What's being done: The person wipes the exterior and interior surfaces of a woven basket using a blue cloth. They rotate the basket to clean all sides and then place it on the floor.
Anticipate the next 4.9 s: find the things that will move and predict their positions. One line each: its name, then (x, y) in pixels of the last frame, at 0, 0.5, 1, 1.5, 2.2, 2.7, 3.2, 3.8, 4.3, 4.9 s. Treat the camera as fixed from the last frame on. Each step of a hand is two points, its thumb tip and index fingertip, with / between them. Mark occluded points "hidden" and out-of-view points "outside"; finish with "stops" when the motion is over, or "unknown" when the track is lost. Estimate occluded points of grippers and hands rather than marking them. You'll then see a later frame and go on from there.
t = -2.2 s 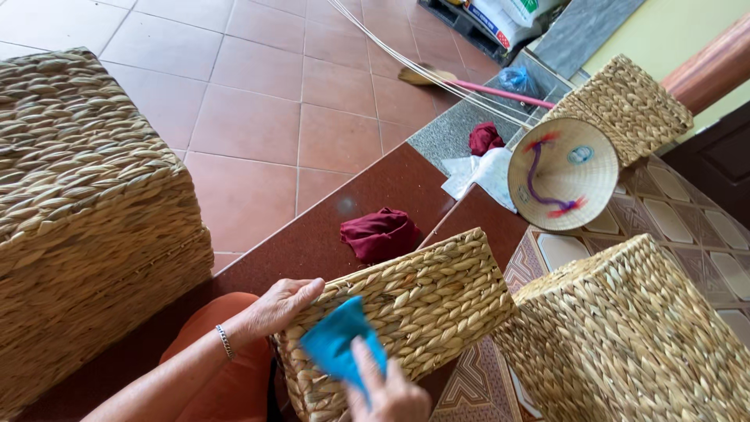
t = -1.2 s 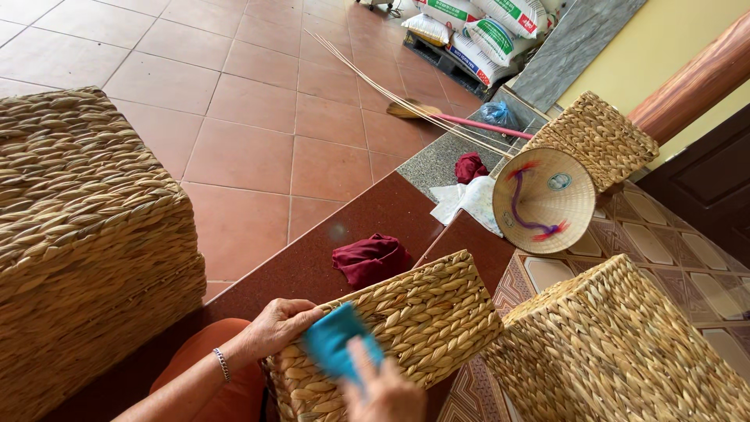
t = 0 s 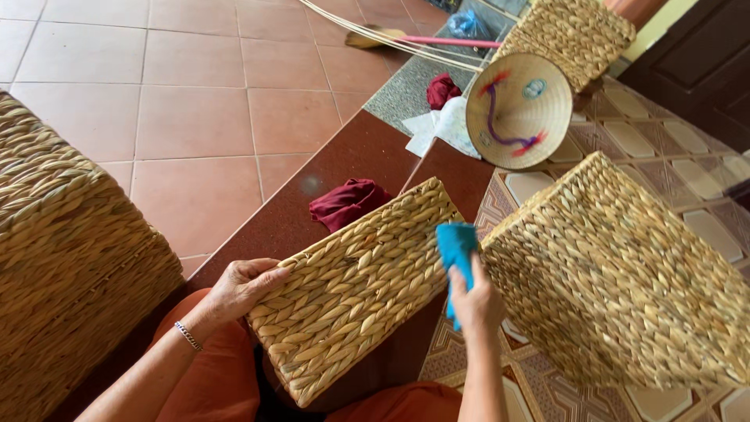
small woven basket with handles: (354, 287) (356, 277) (345, 285) (338, 285) (369, 272) (338, 289) (330, 270) (316, 284) (321, 273) (320, 284)
blue cloth: (457, 264) (319, 362) (445, 269) (408, 322) (456, 338) (415, 358) (376, 348) (414, 259) (317, 339) (364, 326)
left hand: (282, 272)/(291, 271) (265, 267)/(277, 270) (269, 268)/(276, 270) (374, 200)/(353, 213) (344, 240)/(328, 253) (301, 296)/(290, 308) (345, 298)/(345, 279) (303, 287)/(307, 273) (286, 276)/(295, 271) (289, 283)/(297, 275)
right hand: (453, 271)/(473, 254) (326, 403)/(343, 358) (442, 279)/(460, 261) (409, 332)/(423, 308) (466, 345)/(470, 327) (417, 363)/(421, 351) (367, 365)/(375, 341) (404, 267)/(424, 252) (321, 367)/(336, 329) (354, 351)/(376, 323)

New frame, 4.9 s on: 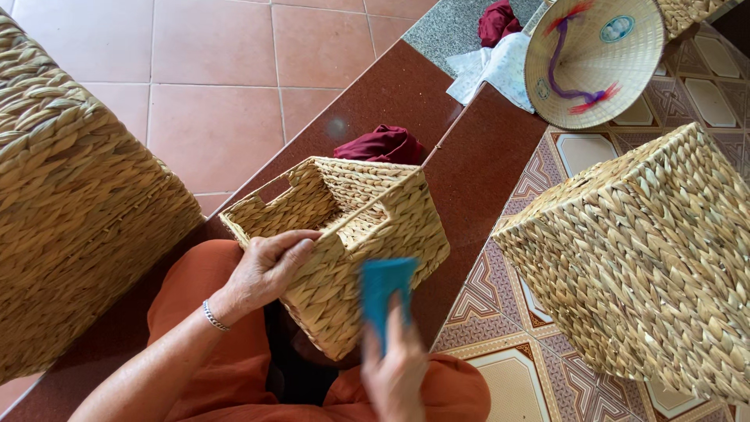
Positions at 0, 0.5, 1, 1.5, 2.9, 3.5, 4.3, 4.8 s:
small woven basket with handles: (342, 249) (338, 252) (339, 235) (335, 240) (332, 245) (333, 247) (329, 222) (335, 213)
blue cloth: (386, 295) (447, 257) (318, 311) (340, 271) (364, 259) (440, 255) (421, 224) (364, 236)
left hand: (308, 245)/(317, 236) (310, 247)/(322, 239) (264, 240)/(293, 243) (277, 251)/(293, 246) (287, 246)/(288, 252) (281, 233)/(282, 241) (269, 194)/(273, 204) (269, 184)/(270, 201)
right hand: (373, 320)/(398, 293) (434, 264)/(462, 249) (314, 341)/(326, 304) (342, 294)/(361, 262) (351, 294)/(373, 263) (426, 263)/(453, 245) (407, 236)/(432, 214) (369, 262)/(387, 230)

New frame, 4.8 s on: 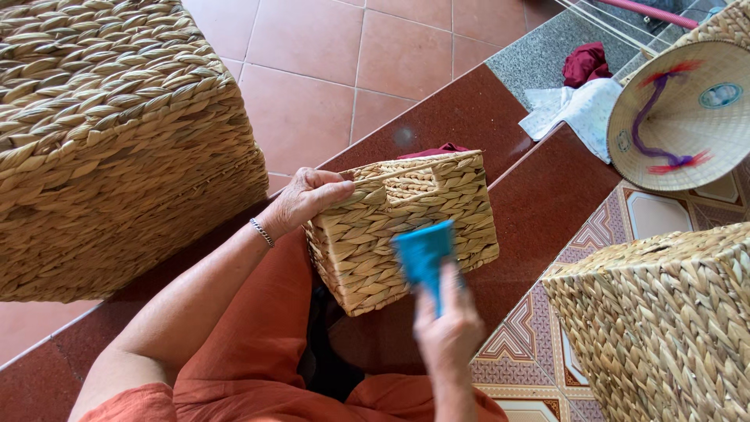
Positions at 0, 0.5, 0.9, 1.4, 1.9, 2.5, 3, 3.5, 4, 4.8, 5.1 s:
small woven basket with handles: (401, 229) (401, 221) (396, 231) (395, 250) (403, 239) (398, 242) (395, 255) (401, 249) (391, 255) stops
blue cloth: (424, 258) (366, 275) (471, 256) (477, 289) (364, 329) (441, 301) (491, 276) (373, 310) (478, 259) (502, 274) (492, 304)
left hand: (347, 187)/(342, 202) (341, 176)/(341, 194) (348, 185)/(342, 202) (355, 217)/(354, 226) (350, 216)/(346, 229) (360, 211)/(359, 231) (371, 245)/(361, 258) (357, 245)/(356, 248) (356, 240)/(366, 245) (368, 268)/(362, 257) (381, 263)/(388, 239)
right hand: (423, 284)/(449, 258) (361, 307)/(390, 273) (460, 265)/(487, 244) (464, 303)/(497, 268) (366, 355)/(391, 321) (409, 317)/(453, 294) (475, 285)/(509, 270) (360, 339)/(393, 303) (459, 270)/(492, 254) (494, 275)/(524, 262) (488, 307)/(507, 291)

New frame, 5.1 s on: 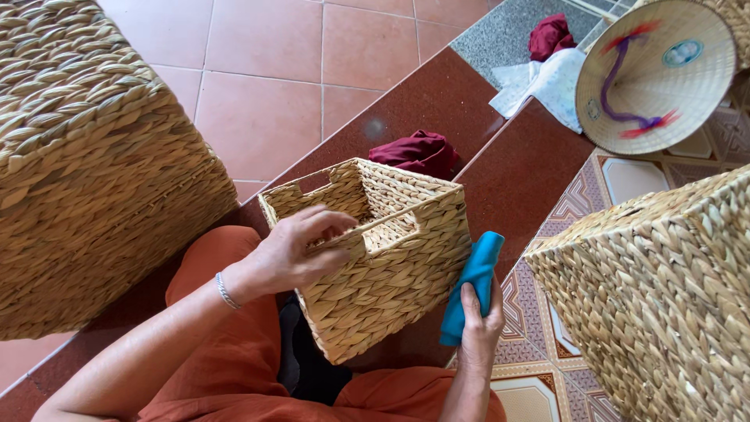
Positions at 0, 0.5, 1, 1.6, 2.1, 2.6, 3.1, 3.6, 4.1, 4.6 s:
small woven basket with handles: (369, 252) (369, 254) (369, 256) (370, 254) (366, 250) (373, 243) (336, 266) (292, 277) (446, 257) (443, 259)
blue cloth: (472, 284) (472, 295) (470, 295) (414, 300) (470, 258) (362, 295) (454, 292) (421, 316) (466, 352) (440, 317)
left hand: (346, 255)/(352, 229) (380, 265)/(378, 257) (382, 265)/(385, 248) (359, 246)/(357, 228) (367, 236)/(363, 224) (352, 202)/(354, 195) (333, 231)/(329, 226) (377, 218)/(356, 220) (350, 263)/(342, 278) (353, 285)/(365, 291)
right hand: (468, 287)/(487, 269) (466, 303)/(474, 287) (462, 304)/(473, 287) (390, 327)/(424, 297) (449, 272)/(479, 251) (362, 327)/(386, 293) (461, 295)/(455, 282) (422, 330)/(423, 298) (451, 394)/(481, 344) (439, 347)/(461, 307)

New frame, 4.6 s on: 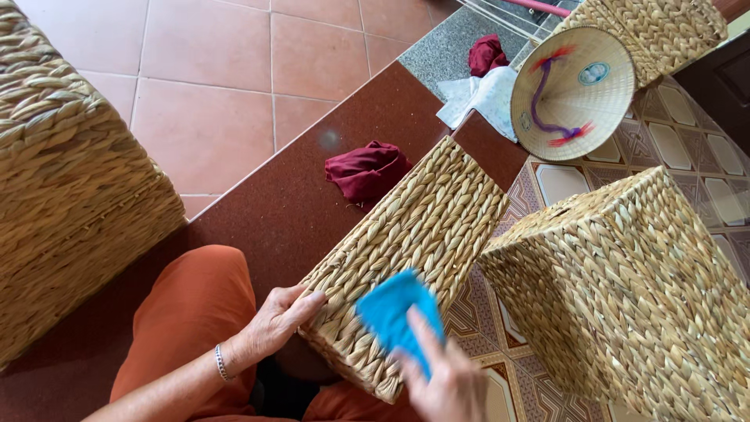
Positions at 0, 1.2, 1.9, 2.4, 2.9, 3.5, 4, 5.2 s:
small woven basket with handles: (401, 264) (400, 266) (394, 253) (391, 270) (398, 256) (385, 276) (398, 254) (347, 246)
blue cloth: (401, 319) (465, 236) (363, 309) (480, 161) (355, 324) (487, 190) (361, 371) (462, 302)
left hand: (316, 296)/(328, 300) (335, 269)/(346, 277) (347, 258)/(367, 278) (340, 263)/(361, 278) (330, 260)/(352, 282) (314, 321)/(321, 327) (301, 311)/(309, 322) (202, 191)/(239, 214)
right hand: (402, 348)/(420, 307) (464, 245)/(482, 228) (367, 344)/(380, 292) (468, 163)/(487, 164) (355, 369)/(367, 315) (475, 195)/(495, 187) (374, 404)/(382, 362) (467, 296)/(476, 291)

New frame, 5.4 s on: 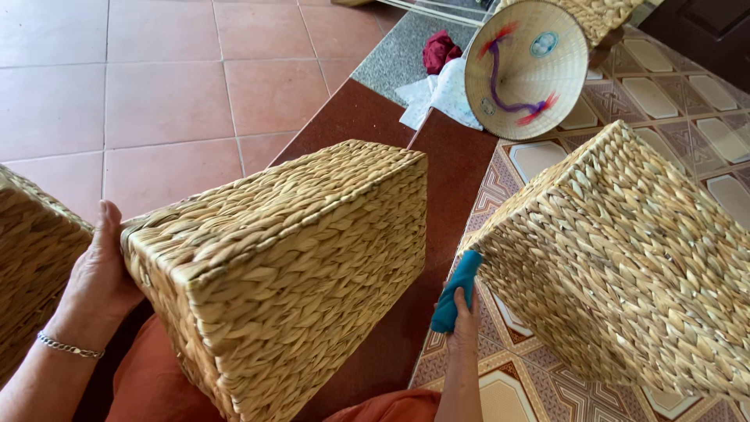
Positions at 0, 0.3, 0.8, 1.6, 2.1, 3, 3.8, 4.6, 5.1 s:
small woven basket with handles: (281, 270) (278, 267) (308, 322) (313, 327) (314, 326) (314, 320) (315, 322) (315, 330) (318, 317)
blue cloth: (456, 291) (430, 256) (478, 340) (258, 373) (472, 343) (459, 295) (450, 347) (381, 367) (356, 356)
left hand: (103, 206)/(159, 217) (100, 201)/(141, 214) (181, 248)/(210, 248) (211, 350)/(188, 280) (215, 345)/(192, 279) (223, 356)/(196, 283) (219, 364)/(194, 286) (208, 360)/(188, 285) (215, 352)/(193, 280)
right hand: (458, 285)/(466, 275) (440, 254)/(435, 246) (467, 343)/(483, 320) outside/(284, 374) (459, 342)/(481, 336) (451, 296)/(470, 293) (441, 355)/(461, 344) (381, 393)/(401, 371) (340, 395)/(368, 364)

